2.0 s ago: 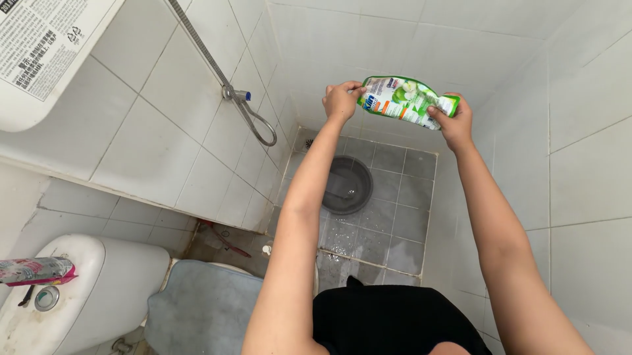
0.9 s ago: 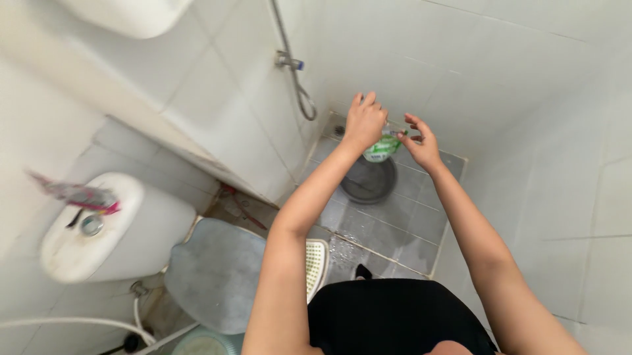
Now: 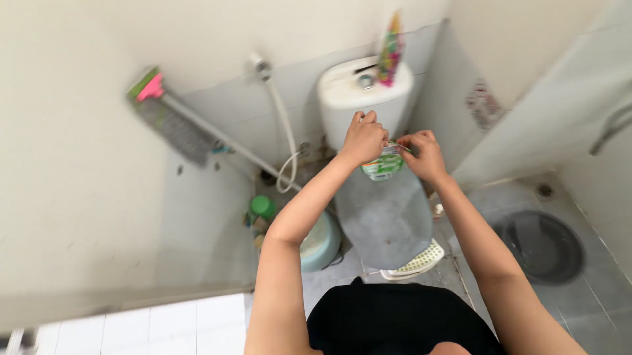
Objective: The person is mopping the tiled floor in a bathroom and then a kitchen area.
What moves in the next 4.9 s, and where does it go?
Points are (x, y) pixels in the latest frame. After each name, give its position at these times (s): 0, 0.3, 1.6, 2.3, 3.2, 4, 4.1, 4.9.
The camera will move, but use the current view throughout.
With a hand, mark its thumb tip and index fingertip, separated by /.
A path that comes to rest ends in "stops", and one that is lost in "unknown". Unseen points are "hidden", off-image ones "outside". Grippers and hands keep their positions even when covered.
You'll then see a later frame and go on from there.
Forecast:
green and white cleaner refill pouch: (383, 163) (298, 180) (345, 58) (354, 55) stops
string mop with grey handle and pink-green head: (225, 140) (225, 140) (225, 140) (225, 140) (252, 96) (212, 64) (207, 30) (366, 136)
left hand: (384, 145)/(383, 144) (292, 164)/(293, 164) (283, 156)/(277, 148) (272, 159)/(268, 154) (252, 156)/(251, 149) (250, 82)/(234, 63) (251, 51)/(241, 29) (508, 28)/(487, 43)
right hand: (398, 151)/(400, 142) (335, 168)/(333, 154) (360, 52)/(362, 51) (357, 71)/(382, 54) (269, 116)/(276, 107) (259, 94)/(260, 82) (260, 83)/(262, 67) (374, 179)/(379, 175)

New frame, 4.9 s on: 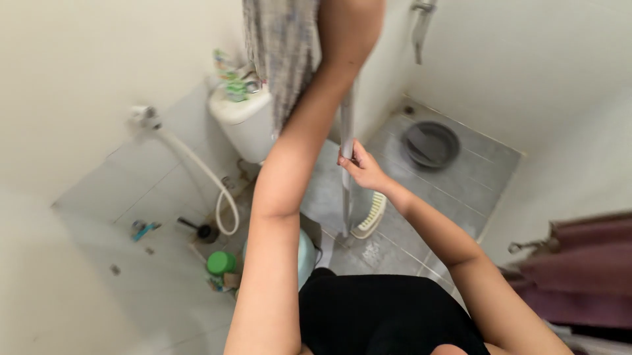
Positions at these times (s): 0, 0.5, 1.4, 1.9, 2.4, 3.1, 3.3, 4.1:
string mop with grey handle and pink-green head: (347, 113) outside outside outside outside outside outside outside
left hand: outside/(365, 1) outside (302, 102)/(309, 104) (414, 111)/(420, 117) (527, 61)/(514, 47) (566, 46)/(562, 37) (563, 42)/(558, 32) (550, 42)/(542, 37)
right hand: (339, 158)/(340, 152) (427, 138)/(442, 134) outside unknown

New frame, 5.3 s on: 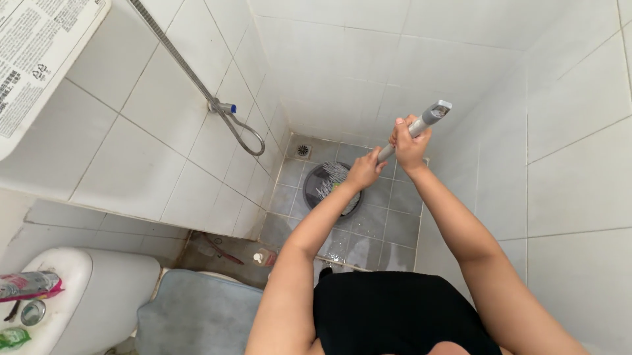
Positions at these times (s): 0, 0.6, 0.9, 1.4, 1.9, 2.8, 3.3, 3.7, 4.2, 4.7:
string mop with grey handle and pink-green head: (386, 153) (381, 150) (398, 139) (423, 182) (409, 209) (382, 180) (392, 171) (409, 162) (359, 150) (358, 194)
left hand: (386, 163)/(380, 150) (369, 163)/(367, 154) (381, 146)/(383, 136) (410, 189)/(406, 168) (407, 213)/(403, 203) (384, 189)/(387, 170) (380, 175)/(383, 163) (405, 160)/(393, 148) (362, 152)/(350, 150) (364, 197)/(361, 184)
right hand: (399, 119)/(404, 133) (452, 49)/(452, 73) (593, 26)/(589, 38) (578, 120)/(560, 150) (443, 190)/(445, 206) (389, 161)/(407, 168) (456, 131)/(463, 145) (559, 80)/(530, 98) (364, 110)/(372, 113) (361, 194)/(376, 189)

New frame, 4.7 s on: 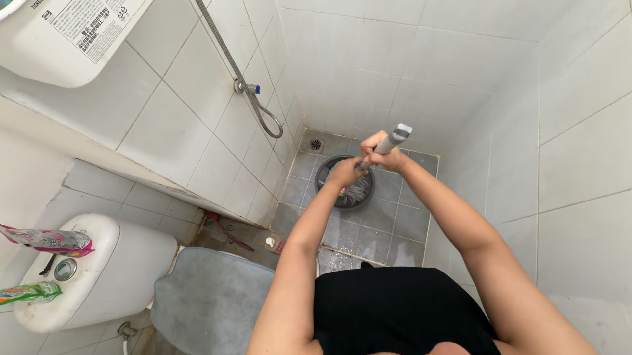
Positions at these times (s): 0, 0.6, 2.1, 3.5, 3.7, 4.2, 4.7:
string mop with grey handle and pink-green head: (362, 165) (406, 140) (353, 164) (365, 137) (354, 162) (356, 170) (365, 169)
left hand: (368, 172)/(365, 160) (404, 153)/(399, 138) (357, 173)/(350, 167) (367, 156)/(363, 142) (350, 176)/(342, 161) (351, 182)/(348, 172) (358, 180)/(355, 170)
right hand: (366, 158)/(380, 154) (430, 112)/(439, 120) (341, 156)/(349, 158) (349, 146)/(357, 147) (337, 166)/(345, 170) (340, 174)/(352, 176) (352, 174)/(359, 177)

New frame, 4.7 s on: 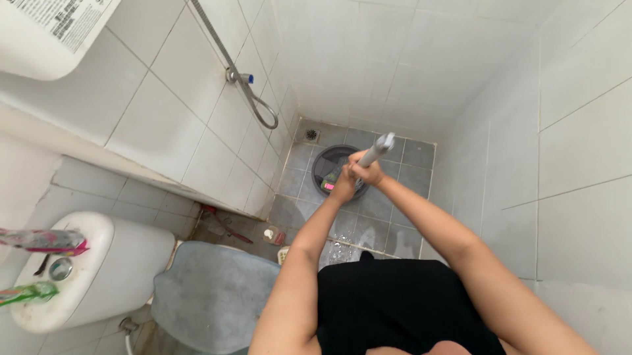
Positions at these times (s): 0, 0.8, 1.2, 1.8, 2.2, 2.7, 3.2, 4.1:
string mop with grey handle and pink-green head: (364, 162) (402, 123) (428, 101) (370, 122) (372, 126) (362, 136) (362, 138) (381, 134)
left hand: (357, 173)/(355, 162) (400, 131)/(396, 112) (418, 116)/(419, 89) (370, 129)/(366, 112) (374, 131)/(372, 115) (358, 141)/(362, 131) (360, 143)/(363, 134) (371, 157)/(369, 142)
right hand: (351, 167)/(358, 170) (423, 99)/(429, 105) (503, 35)/(495, 55) (363, 117)/(368, 118) (366, 98)/(372, 107) (349, 124)/(356, 132) (349, 127)/(357, 135) (421, 44)/(428, 60)

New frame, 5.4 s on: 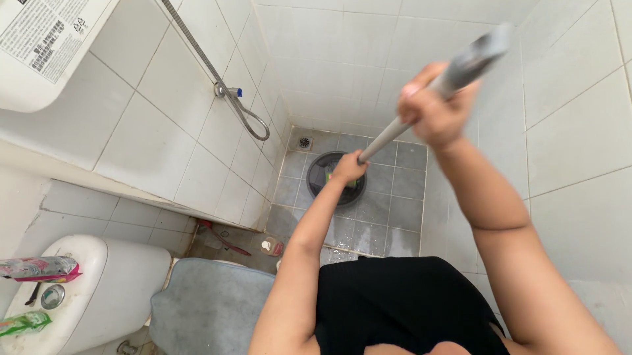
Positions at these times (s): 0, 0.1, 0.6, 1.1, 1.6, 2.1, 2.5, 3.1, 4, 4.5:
string mop with grey handle and pink-green head: (376, 146) (370, 154) (352, 167) (352, 156) (348, 152) (349, 146) (364, 126) (364, 113) (366, 144) (371, 142)
left hand: (368, 161)/(365, 154) (371, 167)/(366, 161) (362, 173)/(358, 170) (357, 171)/(361, 161) (353, 167)/(355, 160) (354, 160)/(350, 148) (353, 146)/(358, 136) (357, 133)/(358, 121) (362, 148)/(359, 143) (367, 151)/(365, 146)
right hand: (411, 88)/(420, 92) (383, 108)/(391, 118) (343, 145)/(352, 153) (338, 150)/(347, 153) (333, 151)/(341, 154) (343, 105)/(352, 121) (372, 62)/(383, 81) (379, 34)/(388, 53) (353, 140)/(357, 143) (359, 138)/(364, 143)

